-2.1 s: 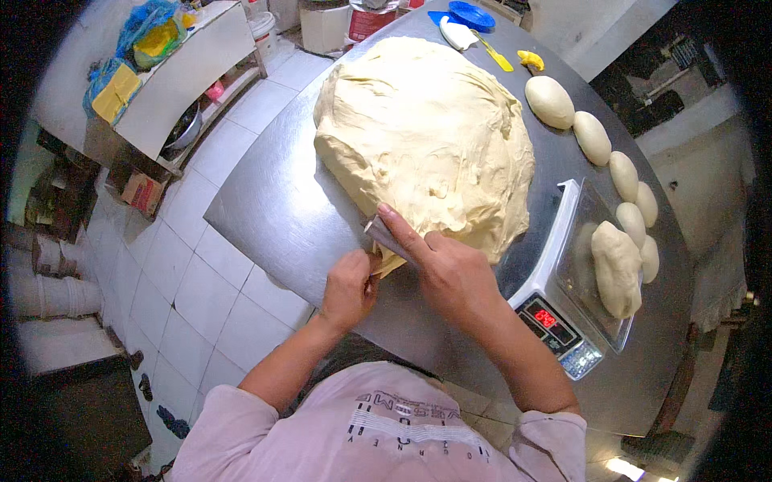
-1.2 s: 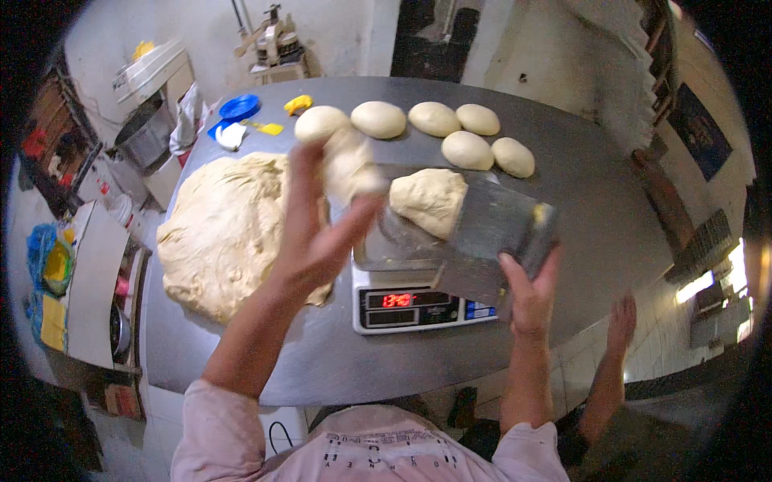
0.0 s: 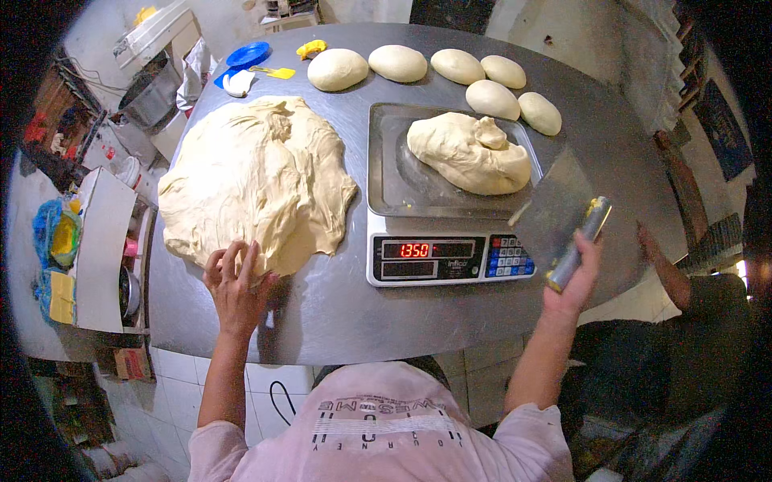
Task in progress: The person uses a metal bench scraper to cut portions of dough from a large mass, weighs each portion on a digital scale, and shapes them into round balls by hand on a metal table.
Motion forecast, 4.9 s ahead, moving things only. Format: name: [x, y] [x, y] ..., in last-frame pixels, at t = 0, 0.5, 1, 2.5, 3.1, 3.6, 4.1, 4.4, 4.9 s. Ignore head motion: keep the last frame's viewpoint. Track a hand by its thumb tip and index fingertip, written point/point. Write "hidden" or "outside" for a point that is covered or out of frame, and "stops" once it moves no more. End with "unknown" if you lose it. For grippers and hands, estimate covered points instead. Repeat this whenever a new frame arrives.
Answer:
metal bench scraper: [561, 223] [550, 217] [270, 244] [275, 195] stops
dough portion: [469, 153] [469, 153] [469, 153] [469, 153] [483, 141] [649, 152] [595, 244] [606, 287] [691, 163]
left hand: [271, 276]/[254, 243] [263, 252]/[257, 230] [220, 276]/[214, 268] [171, 260]/[159, 244] [433, 200]/[434, 176] [519, 201]/[505, 197] [584, 213]/[589, 209] [616, 240]/[600, 250] [681, 199]/[694, 185]
right hand: [582, 233]/[589, 213] [568, 233]/[582, 210] [283, 259]/[286, 175] [379, 168]/[377, 117] [505, 122]/[501, 113] [684, 137]/[678, 100] [635, 260]/[627, 237] [634, 285]/[623, 252] [679, 202]/[685, 185]

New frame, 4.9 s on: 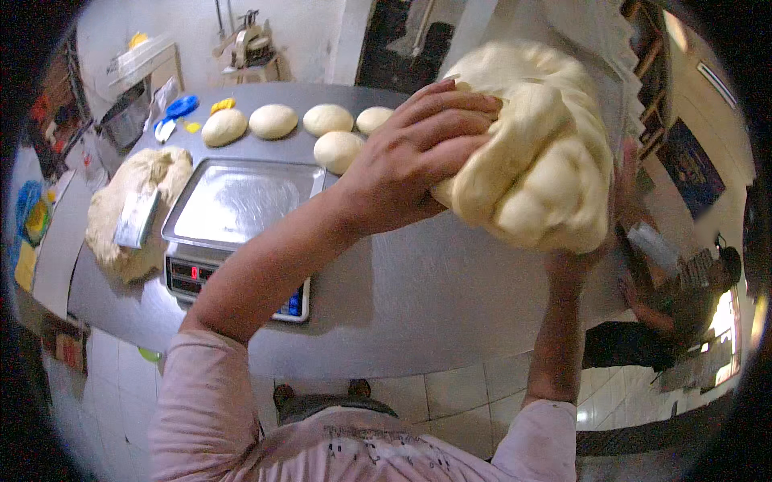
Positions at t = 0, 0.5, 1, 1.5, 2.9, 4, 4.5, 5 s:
dough portion: [531, 151] [414, 289] [413, 284] [536, 205] [442, 325] [440, 332] [401, 308] [399, 286]
left hand: [474, 202]/[490, 167] [378, 248]/[365, 252] [408, 273]/[405, 274] [493, 267]/[504, 239] [480, 293]/[467, 288] [479, 306]/[477, 305] [372, 273]/[358, 269] [383, 263]/[368, 253]
right hand: [532, 223]/[549, 197] [481, 290]/[471, 293] [410, 266]/[419, 236] [488, 268]/[497, 231] [477, 315]/[477, 303] [473, 326]/[483, 305] [426, 276]/[421, 266] [449, 268]/[426, 245]

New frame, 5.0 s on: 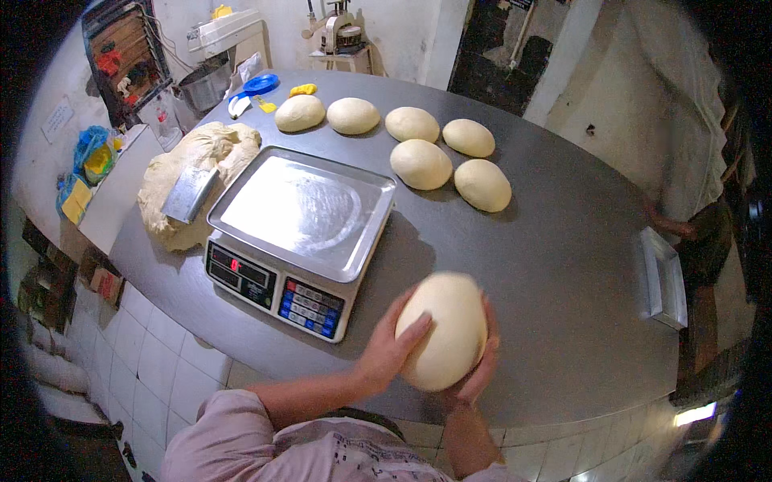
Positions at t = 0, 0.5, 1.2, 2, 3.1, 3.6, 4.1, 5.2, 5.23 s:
metal bench scraper: [189, 194] [189, 194] [189, 194] [217, 195] [143, 175] [146, 182] [119, 200] [175, 202] [188, 209]
digital scale: [299, 241] [299, 241] [312, 249] [338, 253] stops
dough portion: [443, 331] [380, 91] [350, 152] stops
dough portion: hidden hidden hidden hidden [153, 211] [128, 257] [148, 230] [99, 247] [103, 240]
left hand: [428, 313]/[419, 290] [328, 61]/[341, 70] [234, 220]/[261, 231] [130, 224]/[131, 220] [151, 208]/[156, 200] [124, 300]/[119, 284] [152, 234]/[159, 213] [78, 248]/[84, 218] [83, 240]/[90, 209]
right hand: [499, 336]/[483, 299] [404, 61]/[400, 62] [414, 289]/[410, 287] [229, 195]/[252, 185] [151, 176]/[149, 163] [154, 179]/[155, 162] [143, 210]/[134, 162] [193, 206]/[223, 179] [213, 213]/[249, 188]

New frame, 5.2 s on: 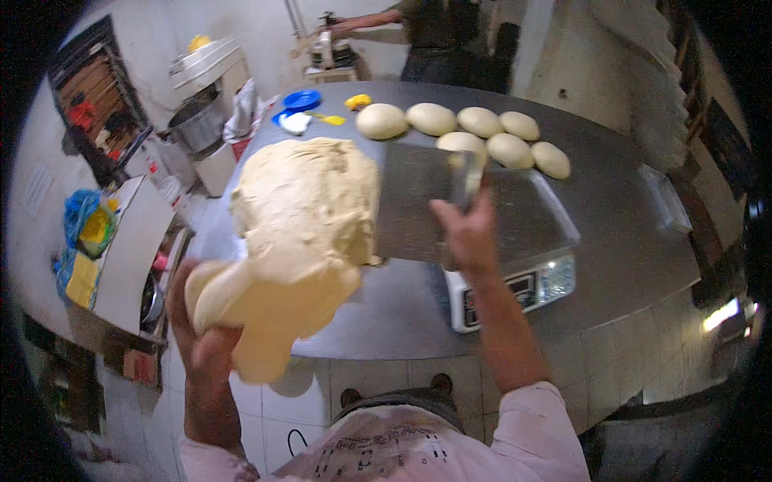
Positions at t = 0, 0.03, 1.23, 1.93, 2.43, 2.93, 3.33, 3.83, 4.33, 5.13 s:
metal bench scraper: [428, 202] [468, 204] [559, 284] [558, 292] [271, 295] [261, 296] [524, 231] [620, 280] [610, 283] [585, 268]
digital scale: [513, 247] [513, 247] [481, 251] stops
dough portion: [271, 307] [294, 290] [500, 209] stops
dough strip: hidden hidden hidden hidden [301, 323] [269, 395] [355, 243] [501, 200] hidden hidden
left hand: [229, 325]/[211, 269] [255, 304]/[236, 247] [404, 255]/[399, 262] [305, 265]/[302, 237] [300, 346]/[295, 331] [256, 398]/[247, 387] [333, 244]/[314, 215] [495, 259]/[484, 228] [308, 258]/[285, 233] [434, 230]/[430, 215]
right hand: [434, 207]/[457, 176] [475, 207]/[496, 180] [566, 285]/[554, 279] [570, 308]/[566, 298] [303, 294]/[256, 270] [293, 299]/[259, 279] [525, 244]/[543, 198] [623, 286]/[638, 277] [625, 298]/[616, 289] [592, 288]/[612, 258]

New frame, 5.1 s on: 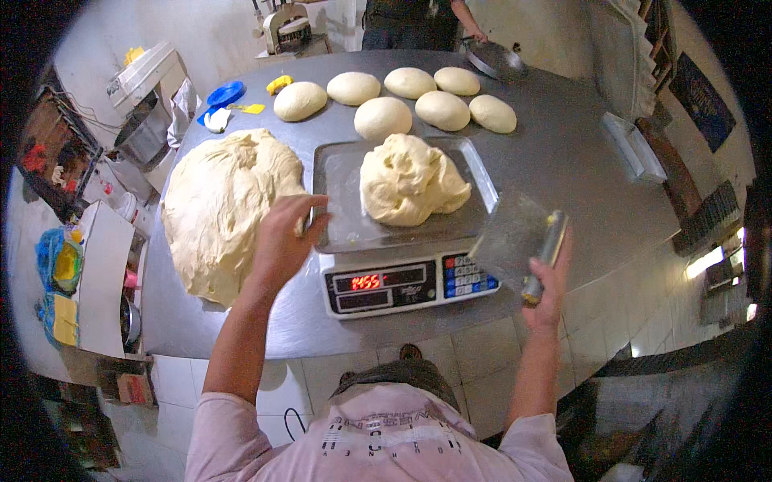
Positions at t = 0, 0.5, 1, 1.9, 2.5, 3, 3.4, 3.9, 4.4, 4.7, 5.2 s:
metal bench scraper: [521, 243] [473, 177] [448, 160] [511, 255] [497, 244] [403, 200] [397, 252] [526, 245] [542, 246] [508, 233] [285, 310]
left hand: [327, 218]/[321, 203] [403, 183]/[405, 164] [410, 166]/[404, 150] [215, 250]/[201, 242] [348, 205]/[345, 185] [352, 190]/[352, 177] [225, 183]/[208, 161] [223, 250]/[215, 251] [219, 254]/[212, 248] [217, 256]/[210, 248] [214, 282]/[208, 269]
right hand: [535, 265]/[563, 225] [479, 201]/[506, 145] [447, 177]/[470, 125] [530, 270]/[560, 229] [514, 267]/[550, 216] [410, 223]/[452, 160] [422, 278]/[449, 197] [547, 262]/[571, 222] [558, 265]/[584, 225] [531, 254]/[563, 203] [279, 314]/[307, 276]

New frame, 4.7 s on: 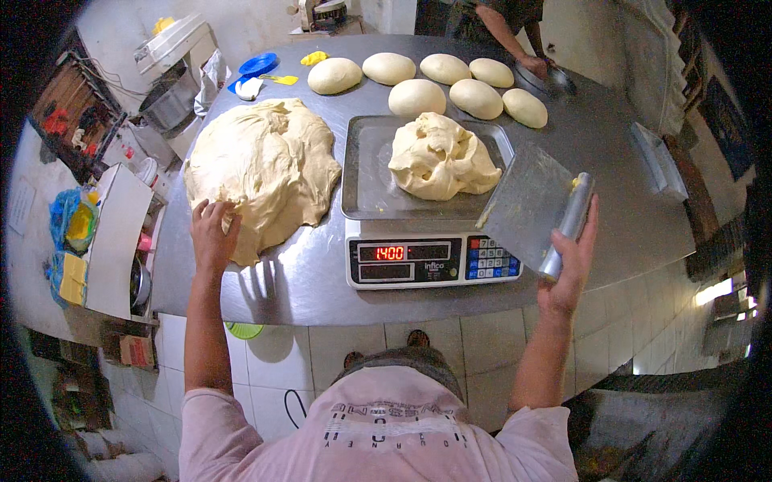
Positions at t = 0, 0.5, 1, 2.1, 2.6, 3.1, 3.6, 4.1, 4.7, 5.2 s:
metal bench scraper: [537, 212] [301, 276] [300, 288] stops
dough portion: [442, 158] [442, 158] [436, 148] [595, 170] [609, 255] [695, 129] [576, 222] [592, 221] [586, 258] [580, 209]
left hand: [235, 217]/[228, 208] [229, 243]/[224, 228] [279, 235]/[279, 220] [536, 171]/[550, 178] [607, 215]/[601, 229] [688, 153]/[691, 129] [539, 198]/[517, 185] [574, 206]/[566, 211] [592, 268]/[590, 249] [563, 220]/[550, 226]
right hand: [557, 238]/[590, 194] [293, 280]/[325, 244] [420, 185]/[395, 159] [637, 112]/[611, 90] [613, 258]/[600, 224] [683, 149]/[689, 143] [602, 219]/[590, 225] [580, 211]/[572, 186] [599, 269]/[593, 266] [622, 234]/[623, 226]

